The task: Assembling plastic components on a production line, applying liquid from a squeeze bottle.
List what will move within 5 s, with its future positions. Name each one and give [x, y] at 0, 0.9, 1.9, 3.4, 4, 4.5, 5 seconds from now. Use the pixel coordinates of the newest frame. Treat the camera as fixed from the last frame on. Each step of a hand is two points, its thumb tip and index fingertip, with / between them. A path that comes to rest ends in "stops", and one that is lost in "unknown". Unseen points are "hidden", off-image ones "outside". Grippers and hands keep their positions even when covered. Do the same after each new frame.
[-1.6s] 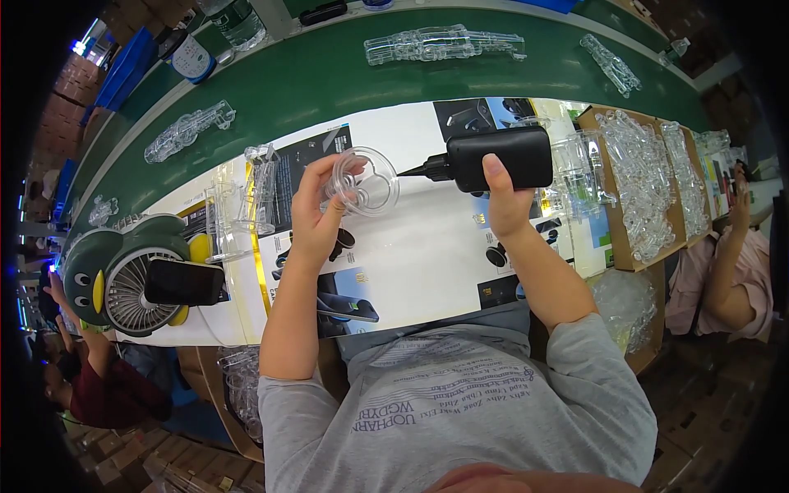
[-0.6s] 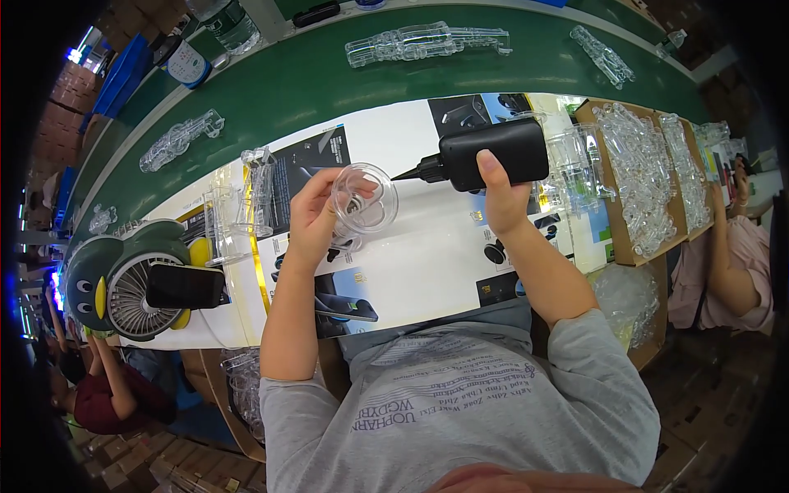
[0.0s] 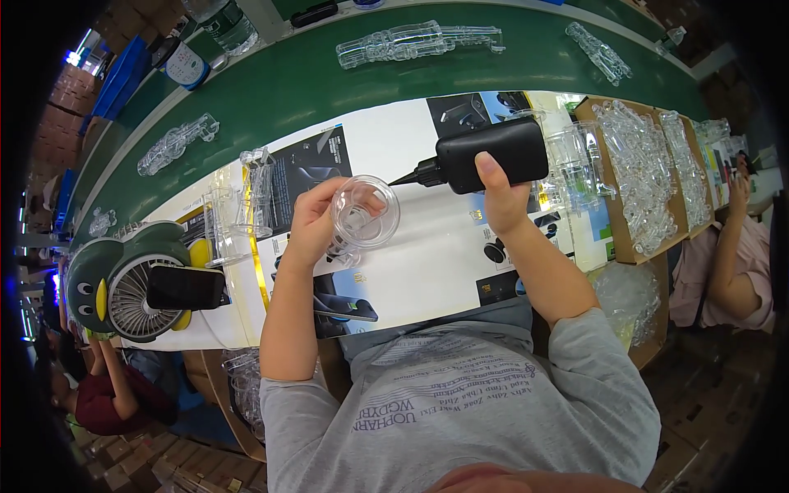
black squeeze bottle: [488, 157] [488, 159] [485, 167] [477, 180] [480, 158] [406, 109] [423, 118]
clear plastic barrel piece with round flange: [364, 216] [366, 223] [372, 240] [379, 259] [338, 214] [314, 194] [323, 183]
left hand: [350, 198]/[368, 187] [356, 204]/[377, 196] [366, 214]/[384, 214] [381, 238]/[394, 245] [325, 180]/[352, 181] [282, 160]/[312, 148] [286, 164]/[310, 144]
right hand: [477, 154]/[481, 138] [472, 166]/[477, 138] [469, 172]/[472, 155] [456, 197]/[459, 169] [460, 171]/[465, 136] [420, 117]/[388, 97] [395, 157]/[386, 119]

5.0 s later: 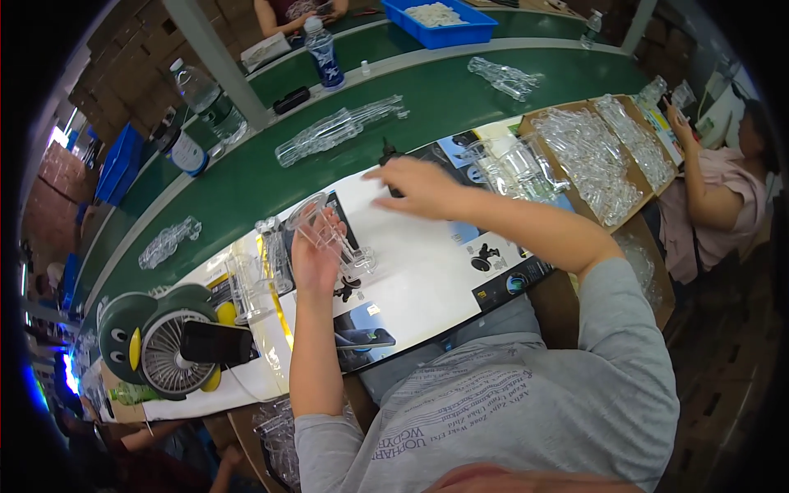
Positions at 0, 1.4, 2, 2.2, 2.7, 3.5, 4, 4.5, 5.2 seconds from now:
clear plastic barrel piece with round flange: [330, 237] [519, 71] [408, 202] [391, 268] [406, 240] [402, 263] [403, 264] [389, 253] [396, 277]
clear plastic toy gun body: [504, 78] [484, 81] [357, 167] [336, 213] [310, 241] [318, 249] [319, 251] [313, 250] [319, 258]
left hand: [298, 224]/[315, 207] [326, 224]/[335, 209] [302, 222]/[339, 204] [282, 225]/[312, 205] [248, 240]/[271, 218] [250, 239]/[275, 213] [268, 238]/[277, 217] [259, 241]/[264, 219] [275, 253]/[279, 225]
right hand: [383, 206]/[370, 178] [498, 66]/[498, 71] [403, 225]/[396, 185] [407, 265]/[377, 239] [407, 260]/[395, 244] [397, 270]/[390, 273] [396, 273]/[388, 272] [402, 280]/[385, 247] [409, 300]/[389, 261]

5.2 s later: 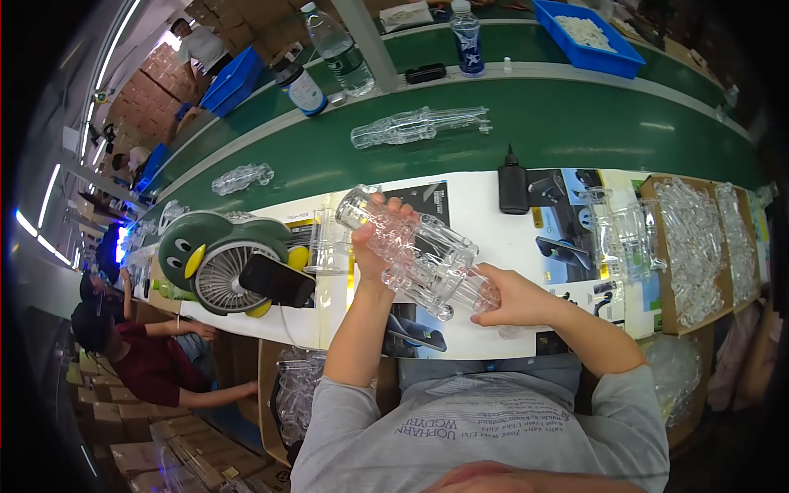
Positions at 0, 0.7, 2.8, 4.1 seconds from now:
black squeeze bottle: [513, 187] [513, 187] [513, 189] [573, 193]
clear plastic barrel piece with round flange: [473, 291] [623, 142] stops
clear plastic toy gun body: [408, 246] [563, 115] [580, 130] [580, 130]
clear plastic barrel piece with round flange: [604, 230] [604, 230] [441, 227] [426, 217]
left hand: [366, 225]/[379, 199] [406, 206]/[417, 186] [432, 238]/[464, 220] [447, 237]/[438, 205]
right hand: [476, 317]/[472, 271] [625, 163]/[623, 122] [515, 184]/[496, 171] [569, 188]/[557, 196]

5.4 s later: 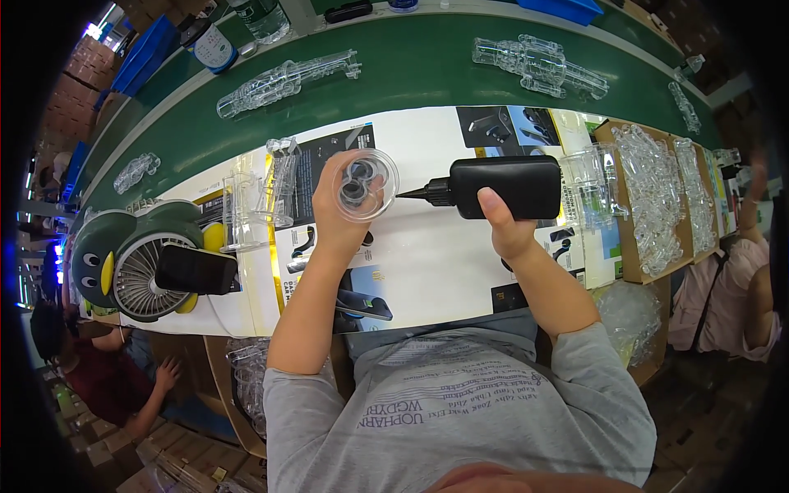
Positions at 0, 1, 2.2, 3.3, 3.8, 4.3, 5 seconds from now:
black squeeze bottle: [501, 187] [508, 179] [513, 165] [515, 152] [515, 147] [516, 149] [520, 152]
clear plastic barrel piece with round flange: [364, 185] [369, 185] [376, 175] [378, 167] [381, 176] [382, 187] [384, 213]
left hand: [382, 180]/[366, 157] [384, 181]/[370, 156] [385, 188]/[361, 154] [368, 177]/[360, 147] [371, 182]/[370, 152] [366, 185]/[374, 159] [369, 202]/[394, 187]
right hand: [476, 194]/[479, 173] [483, 181]/[488, 161] [490, 164]/[493, 151] [497, 153]/[501, 138] [502, 146]/[503, 130] [501, 150]/[502, 130] [505, 153]/[503, 141]

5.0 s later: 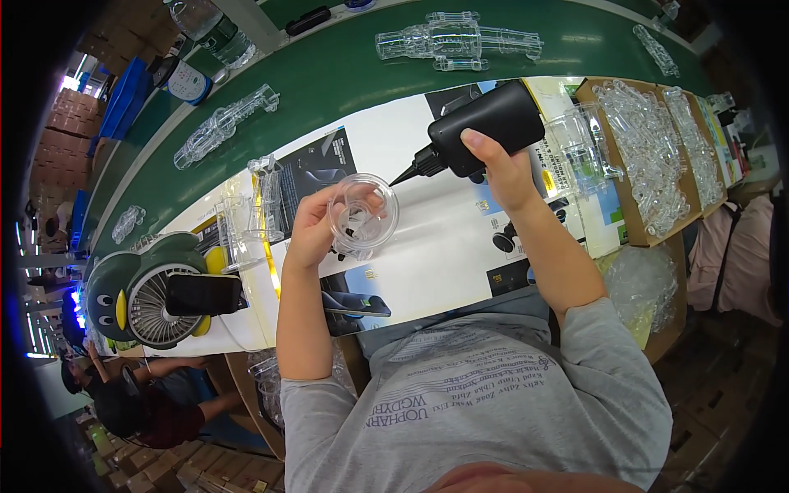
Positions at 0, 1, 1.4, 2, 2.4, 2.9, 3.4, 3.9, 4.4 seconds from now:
black squeeze bottle: [483, 129] [484, 136] [484, 136] [480, 144] [478, 150] [475, 155] [472, 159] [472, 159] [475, 152]
clear plastic barrel piece with round flange: [361, 214] [369, 230] [369, 231] [375, 243] [380, 250] [383, 256] stops
left hand: [343, 207]/[368, 187] [351, 222]/[379, 207] [352, 222]/[379, 208] [363, 232]/[386, 219] [368, 236]/[393, 225] [375, 243]/[399, 240] [378, 245]/[400, 245] [378, 246]/[402, 243] [375, 241]/[394, 238]
right hand: [466, 133]/[464, 121] [464, 151]/[457, 118] [464, 149]/[458, 118] [460, 155]/[459, 135] [457, 163]/[456, 143] [452, 174]/[451, 148] [449, 181]/[447, 157] [449, 182]/[448, 155] [454, 171]/[450, 146]

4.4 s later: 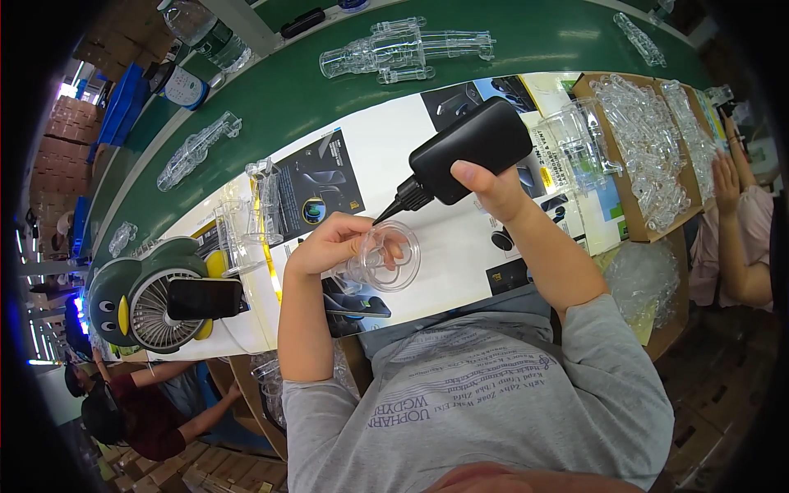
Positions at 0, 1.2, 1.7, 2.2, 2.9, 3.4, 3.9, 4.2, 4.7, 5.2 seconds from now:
black squeeze bottle: [469, 152] [420, 137] stops
clear plastic barrel piece with round flange: [382, 256] [339, 180] [349, 199] [414, 122] [485, 100] [668, 43] [670, 62] [654, 41] [595, 42] [366, 246]
clear plastic toy gun body: [639, 39] [639, 39] [639, 39] [639, 39] [639, 39] [639, 39] [637, 42] [619, 32] [504, 9] [336, 181]
left hand: [371, 243]/[391, 239] [309, 174]/[323, 149] [345, 210]/[340, 165] [304, 171]/[321, 159] [319, 163]/[337, 158] [329, 165]/[344, 164] [340, 182]/[343, 178] [346, 176]/[350, 173] [345, 168]/[364, 168] [285, 166]/[326, 148]
right hand: [447, 171]/[444, 146] [454, 145]/[411, 119] [378, 230]/[359, 172] [398, 165]/[406, 139] [452, 135]/[452, 86] [651, 26]/[647, 29] [641, 38]/[638, 39] [642, 27]/[640, 29] [572, 49]/[564, 12] [399, 234]/[360, 219]

